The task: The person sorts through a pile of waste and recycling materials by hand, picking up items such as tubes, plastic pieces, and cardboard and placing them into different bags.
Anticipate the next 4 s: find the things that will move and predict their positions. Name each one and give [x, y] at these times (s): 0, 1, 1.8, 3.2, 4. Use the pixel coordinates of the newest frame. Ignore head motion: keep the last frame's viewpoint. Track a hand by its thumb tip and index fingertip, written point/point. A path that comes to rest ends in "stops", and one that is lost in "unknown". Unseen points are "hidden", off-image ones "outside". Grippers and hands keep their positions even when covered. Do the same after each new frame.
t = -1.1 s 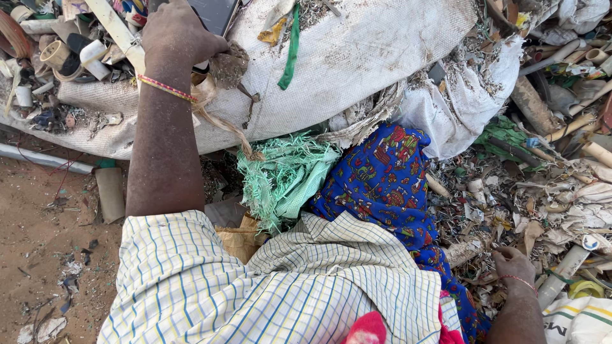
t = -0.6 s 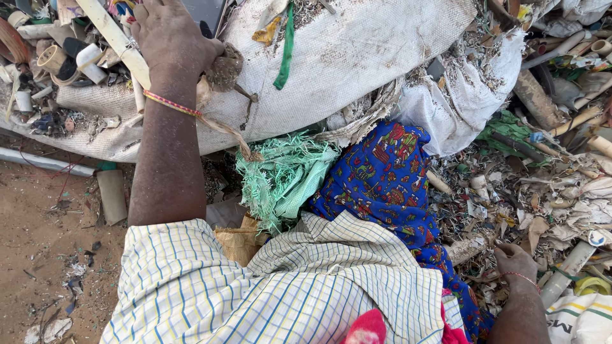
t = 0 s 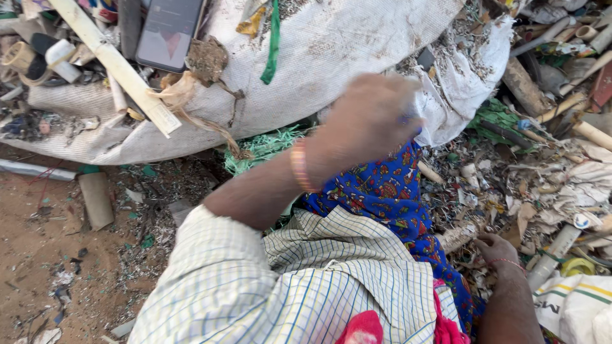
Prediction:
brown cardboard strip: [525, 218] [525, 218] [483, 185] [477, 191] [477, 191]
left hand: [421, 128]/[415, 92] [486, 208]/[482, 193] [483, 218]/[481, 197] [480, 198]/[489, 193] [469, 202]/[473, 199]
right hand: [470, 237]/[475, 231] [447, 258]/[448, 257] [489, 206]/[496, 204] [484, 228]/[502, 229] [483, 251]/[519, 255]

